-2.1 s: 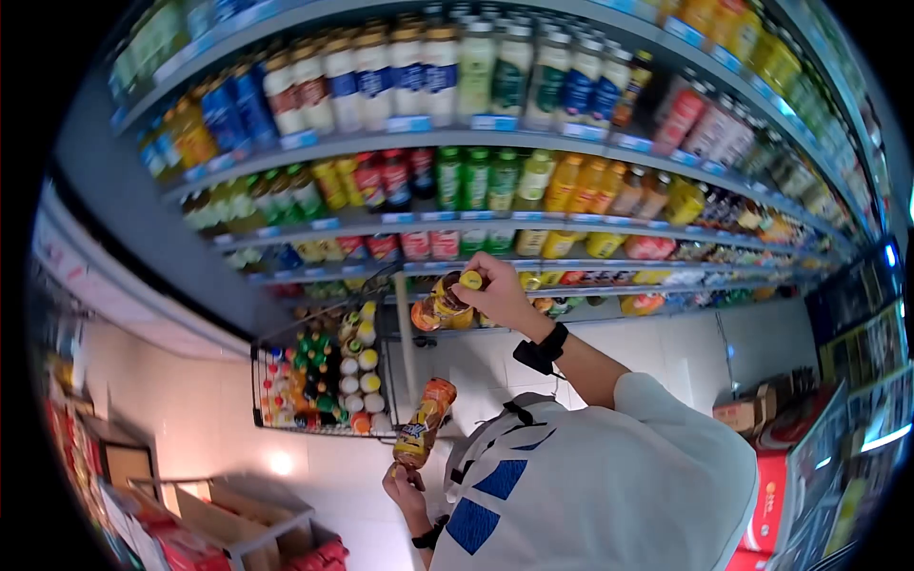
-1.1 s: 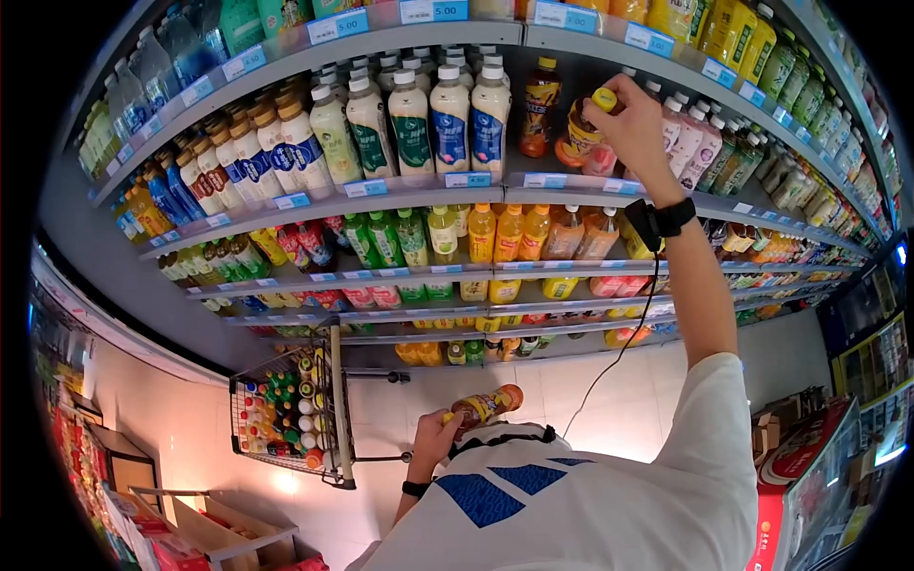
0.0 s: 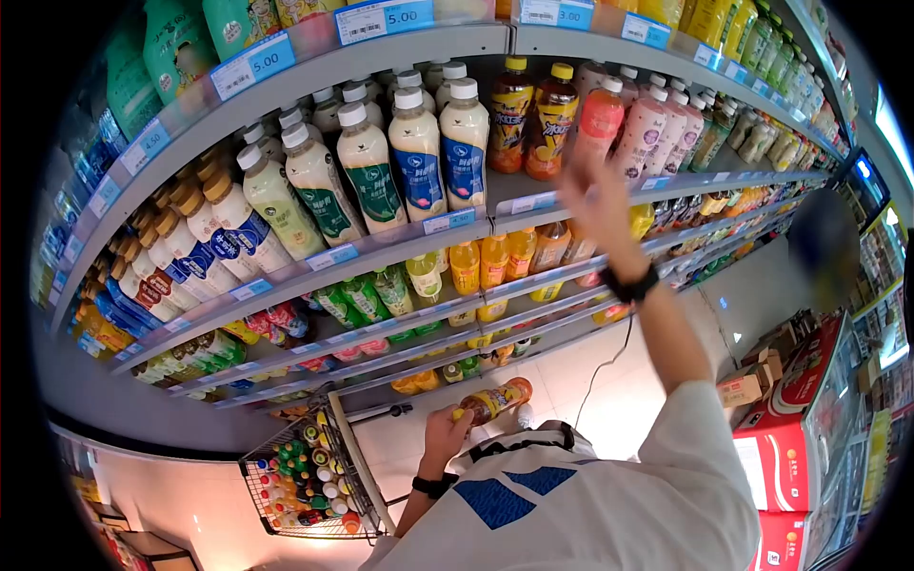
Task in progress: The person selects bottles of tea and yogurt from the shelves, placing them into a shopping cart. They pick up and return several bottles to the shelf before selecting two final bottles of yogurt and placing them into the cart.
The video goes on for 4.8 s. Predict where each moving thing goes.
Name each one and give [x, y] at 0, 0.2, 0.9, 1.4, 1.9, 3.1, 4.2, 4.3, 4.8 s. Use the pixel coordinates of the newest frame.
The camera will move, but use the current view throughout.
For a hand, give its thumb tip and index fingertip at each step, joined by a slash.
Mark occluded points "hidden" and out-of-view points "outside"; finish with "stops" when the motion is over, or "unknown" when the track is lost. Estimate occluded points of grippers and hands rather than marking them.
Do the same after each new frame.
iced tea bottle with yellow cap: [493, 401] [493, 393] [589, 185] [522, 126] [518, 141] stops
wire shopping cart of drinks: [308, 475] [308, 475] [308, 475] [308, 475] [308, 475] [317, 486] [357, 499] [358, 503] [366, 513]
left hand: [471, 409]/[466, 419] [475, 397]/[468, 408] [489, 380]/[481, 384] [492, 390]/[483, 392] [472, 424]/[455, 400] [366, 502]/[362, 509] [434, 494]/[420, 498] [435, 492]/[422, 496] [458, 502]/[444, 499]
right hand: [554, 190]/[560, 173] [505, 393]/[478, 356] [537, 177]/[543, 153] [495, 150]/[521, 120] [519, 171]/[525, 155] [586, 410]/[585, 405] [628, 451]/[626, 448] [627, 452]/[625, 450] [618, 461]/[615, 455]

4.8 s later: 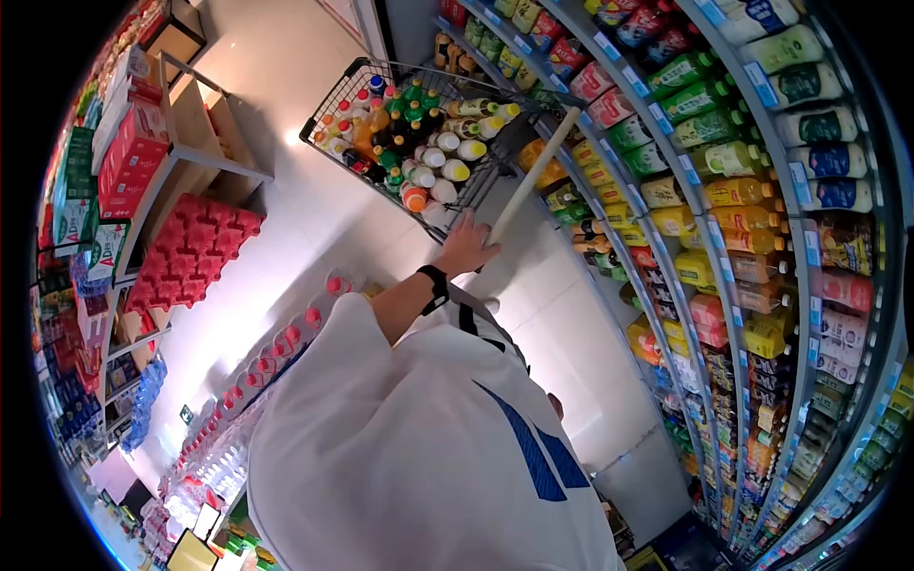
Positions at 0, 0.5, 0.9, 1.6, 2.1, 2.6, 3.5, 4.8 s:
white drink bottle with orange cap: [414, 198] [421, 196] [424, 193] [502, 258] [583, 356] [602, 427] [629, 481] [708, 518]
yogurt bottle with green label: hidden hidden hidden hidden hidden hidden [594, 254] [722, 464]
left hand: [491, 240]/[484, 224] [427, 207]/[418, 188] [425, 208]/[420, 188] [504, 264]/[506, 242] [434, 165]/[435, 179] [430, 170]/[425, 173] [560, 253]/[545, 279] [726, 457]/[721, 453]
right hand: [544, 393]/[546, 389] [529, 396]/[535, 390] [514, 408]/[521, 401] [481, 271]/[509, 244] [554, 347]/[582, 350] [613, 430]/[609, 423] [640, 494]/[646, 476] [712, 526]/[717, 513]

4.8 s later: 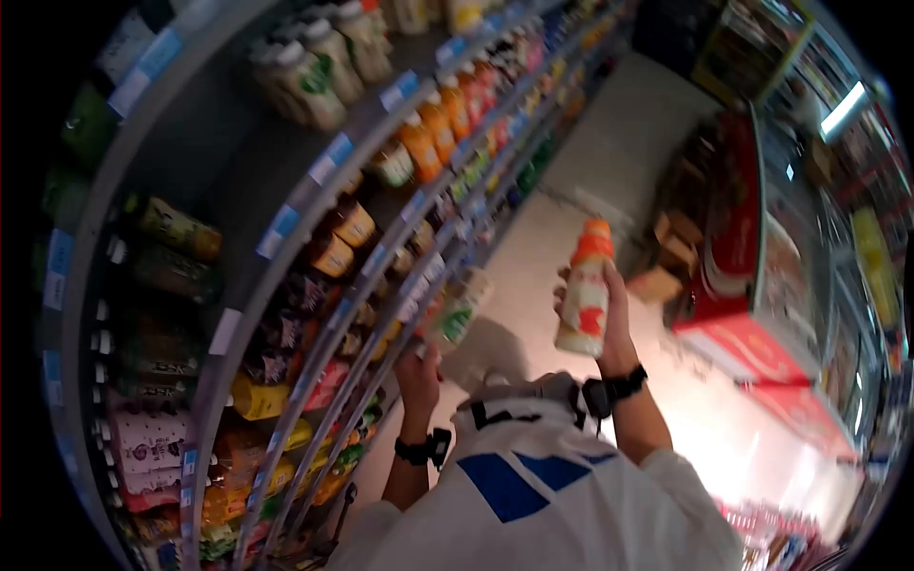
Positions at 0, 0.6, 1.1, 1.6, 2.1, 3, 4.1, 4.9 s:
white drink bottle with orange cap: [587, 290] [518, 54] [396, 24] [394, 16] [395, 16] [395, 16] [395, 16] hidden
yogurt bottle with green label: [457, 310] [476, 221] [461, 211] [437, 176] [416, 84] [361, 53] [309, 139] hidden
left hand: [429, 341]/[433, 341] [467, 252]/[468, 271] [457, 235]/[458, 256] [427, 204]/[421, 224] [419, 154]/[416, 180] [486, 229]/[487, 243] [480, 502]/[468, 509] [418, 567]/[417, 567]
right hand: [608, 258]/[572, 258] [516, 35]/[511, 14] [396, 16]/outside [391, 7]/outside [409, 124]/[379, 88] [356, 96]/[349, 74] [469, 429]/[453, 429] [379, 491]/[369, 488]

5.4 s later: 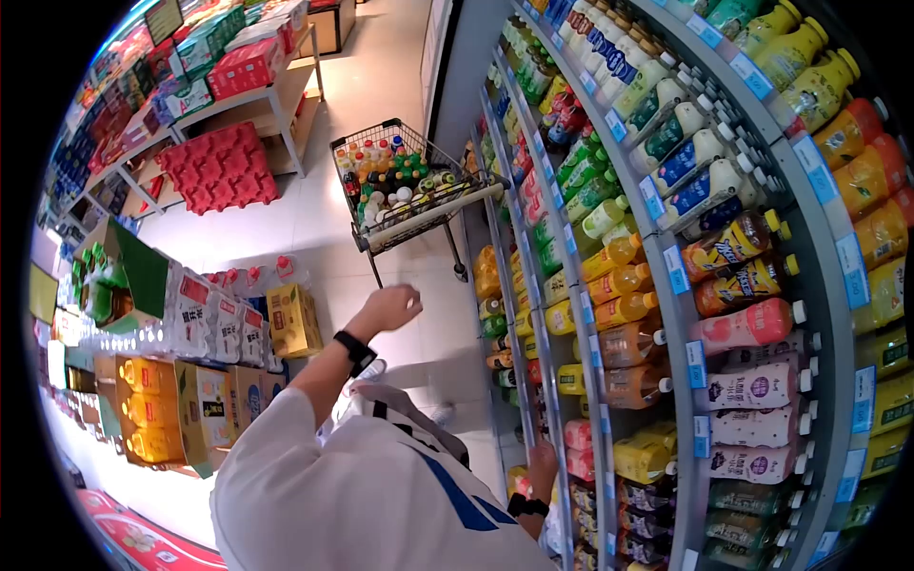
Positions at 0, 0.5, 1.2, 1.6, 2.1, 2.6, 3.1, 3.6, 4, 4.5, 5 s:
wire shopping cart of drinks: [400, 186] [401, 188] [392, 201] [382, 215] [375, 228] [386, 244] [397, 249] [412, 252] [417, 265] [426, 305] [440, 364]
left hand: [418, 302]/[413, 303] [395, 245]/[389, 231] [401, 259]/[394, 251] [377, 281]/[370, 274] [346, 302]/[348, 295] [321, 296]/[322, 288] [322, 308]/[327, 303] [335, 325]/[342, 318] [339, 327]/[347, 320] [351, 330]/[358, 325] [363, 337]/[368, 333]
right hand: [532, 444]/[539, 438] [403, 502]/[411, 501] [382, 499]/[388, 500] [400, 486]/[407, 486] [369, 308]/[375, 284] [361, 319]/[368, 318] [371, 319]/[377, 321] [390, 325]/[395, 328] [390, 344]/[396, 347] [397, 397]/[400, 400] [403, 465]/[411, 461]

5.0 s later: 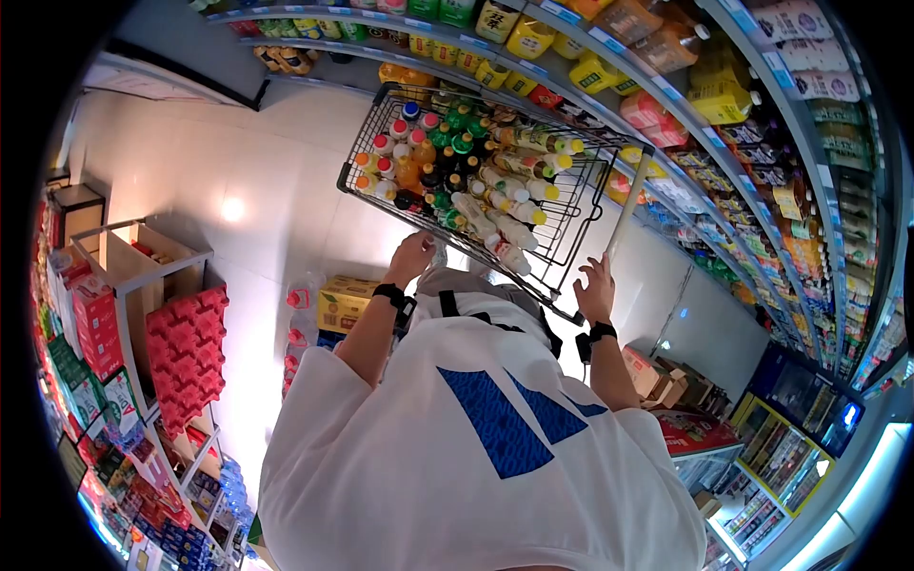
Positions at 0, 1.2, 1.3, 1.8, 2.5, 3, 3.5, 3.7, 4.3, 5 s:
wire shopping cart of drinks: [483, 178] [690, 275] stops
yogurt bottle with green label: hidden [582, 258] [587, 260] [653, 286] [745, 253] [826, 254] [822, 269] [784, 290] [769, 288] [749, 284]
yogurt bottle with green label: hidden hidden hidden hidden hidden hidden hidden [720, 298] [821, 313] [859, 269]
left hand: [434, 244]/[430, 237] [430, 323]/[420, 312] [432, 326]/[421, 317] [533, 273]/[527, 259] [767, 288]/[774, 263] [836, 300]/[848, 282] [827, 299]/[842, 285] [793, 308]/[807, 295] [787, 316]/[797, 297] [776, 313]/[786, 290]
right hand: [580, 278]/[581, 268] [596, 278]/[603, 270] [606, 279]/[611, 274] [662, 284]/[669, 285] [761, 310]/[762, 302] [695, 283]/[690, 287] [712, 288]/[706, 294] [728, 293]/[725, 298] [831, 333]/[830, 330] [872, 273]/[869, 274]

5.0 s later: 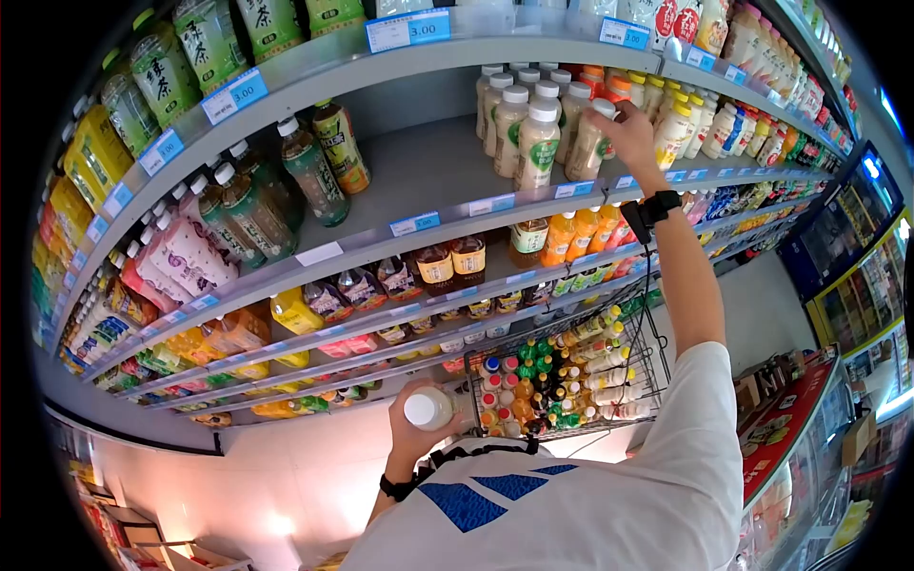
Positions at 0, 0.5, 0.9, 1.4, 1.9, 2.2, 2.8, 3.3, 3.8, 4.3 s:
yogurt bottle with green label: [433, 410] [426, 385] [503, 277] [595, 150] [578, 144] stops
left hand: [462, 413]/[436, 383] [449, 396]/[424, 363] [485, 293]/[474, 245] [452, 212]/[448, 201] [449, 212]/[446, 206] [449, 213]/[445, 209] [454, 213]/[451, 209] [452, 208]/[448, 208] [433, 203]/[425, 219] [431, 205]/[431, 219]
right hand: [587, 111]/[608, 114] [495, 270]/[504, 238] [493, 281]/[519, 238] [583, 131]/[622, 110] [556, 116]/[588, 94] [569, 134]/[585, 110] [569, 440]/[574, 432] [601, 406]/[603, 402] [604, 345]/[614, 338] [593, 347]/[600, 339]

